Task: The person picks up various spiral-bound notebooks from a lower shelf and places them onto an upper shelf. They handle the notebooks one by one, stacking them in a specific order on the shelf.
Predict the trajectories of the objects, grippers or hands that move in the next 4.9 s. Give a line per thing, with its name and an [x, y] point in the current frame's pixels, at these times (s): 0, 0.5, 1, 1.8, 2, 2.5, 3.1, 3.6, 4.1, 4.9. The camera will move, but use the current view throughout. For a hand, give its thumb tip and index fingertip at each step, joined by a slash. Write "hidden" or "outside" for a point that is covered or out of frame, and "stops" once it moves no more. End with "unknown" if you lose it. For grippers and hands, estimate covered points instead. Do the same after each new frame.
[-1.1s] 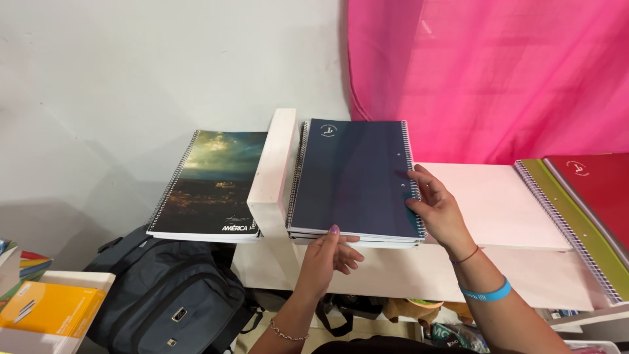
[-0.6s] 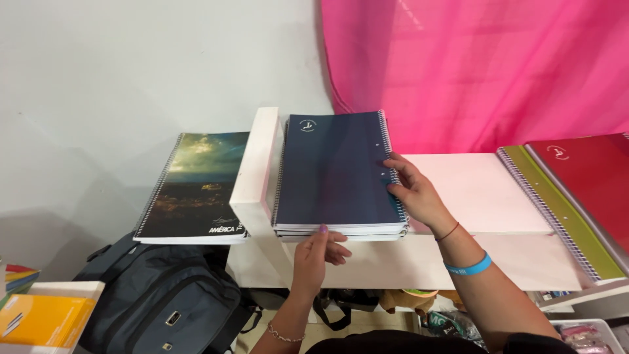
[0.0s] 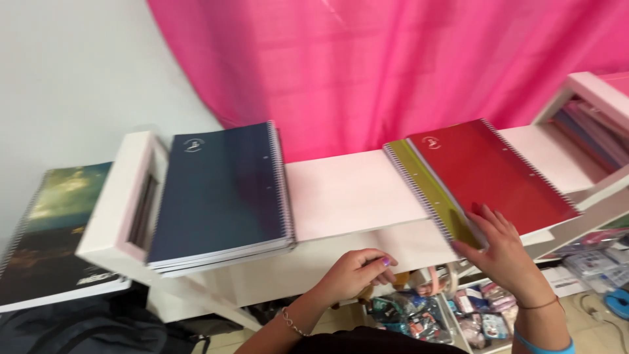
lime green spiral notebook: [430, 192] [439, 195] [413, 190] [275, 198] [233, 188] [218, 190] [218, 188] [218, 188] [218, 188] hidden
red spiral notebook: [488, 179] [488, 179] [465, 178] [448, 184] [448, 184] [448, 184] [448, 184] [426, 213] [398, 182] [215, 188]
left hand: [386, 262]/[397, 266] [457, 217]/[443, 222] [393, 209]/[386, 196] [200, 255]/[214, 235] [144, 289]/[156, 263] [167, 288]/[172, 266] [270, 278]/[280, 272] [391, 238]/[395, 228] [368, 250]/[362, 225] [153, 284]/[139, 257]
right hand: [455, 248]/[464, 211] [496, 250]/[490, 227] [488, 239]/[481, 214] [339, 220]/[327, 192] [281, 205]/[278, 181] [262, 210]/[271, 191] [403, 249]/[412, 202] [415, 282]/[409, 252] [460, 242]/[458, 205] [269, 212]/[280, 178]

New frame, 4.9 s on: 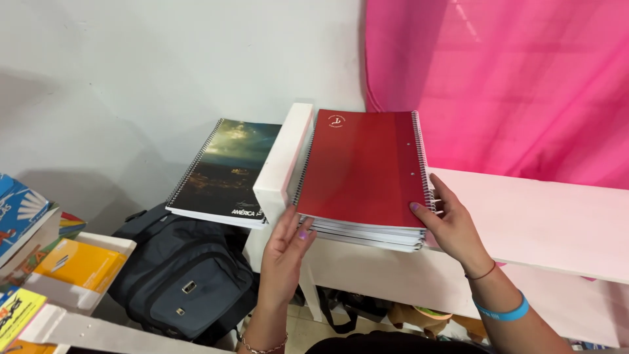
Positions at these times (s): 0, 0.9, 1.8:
left hand: [302, 232]/[291, 206] [298, 215]/[301, 210] [390, 277]/[392, 275]
right hand: [416, 205]/[431, 176] [390, 230]/[416, 188] [424, 277]/[460, 224]

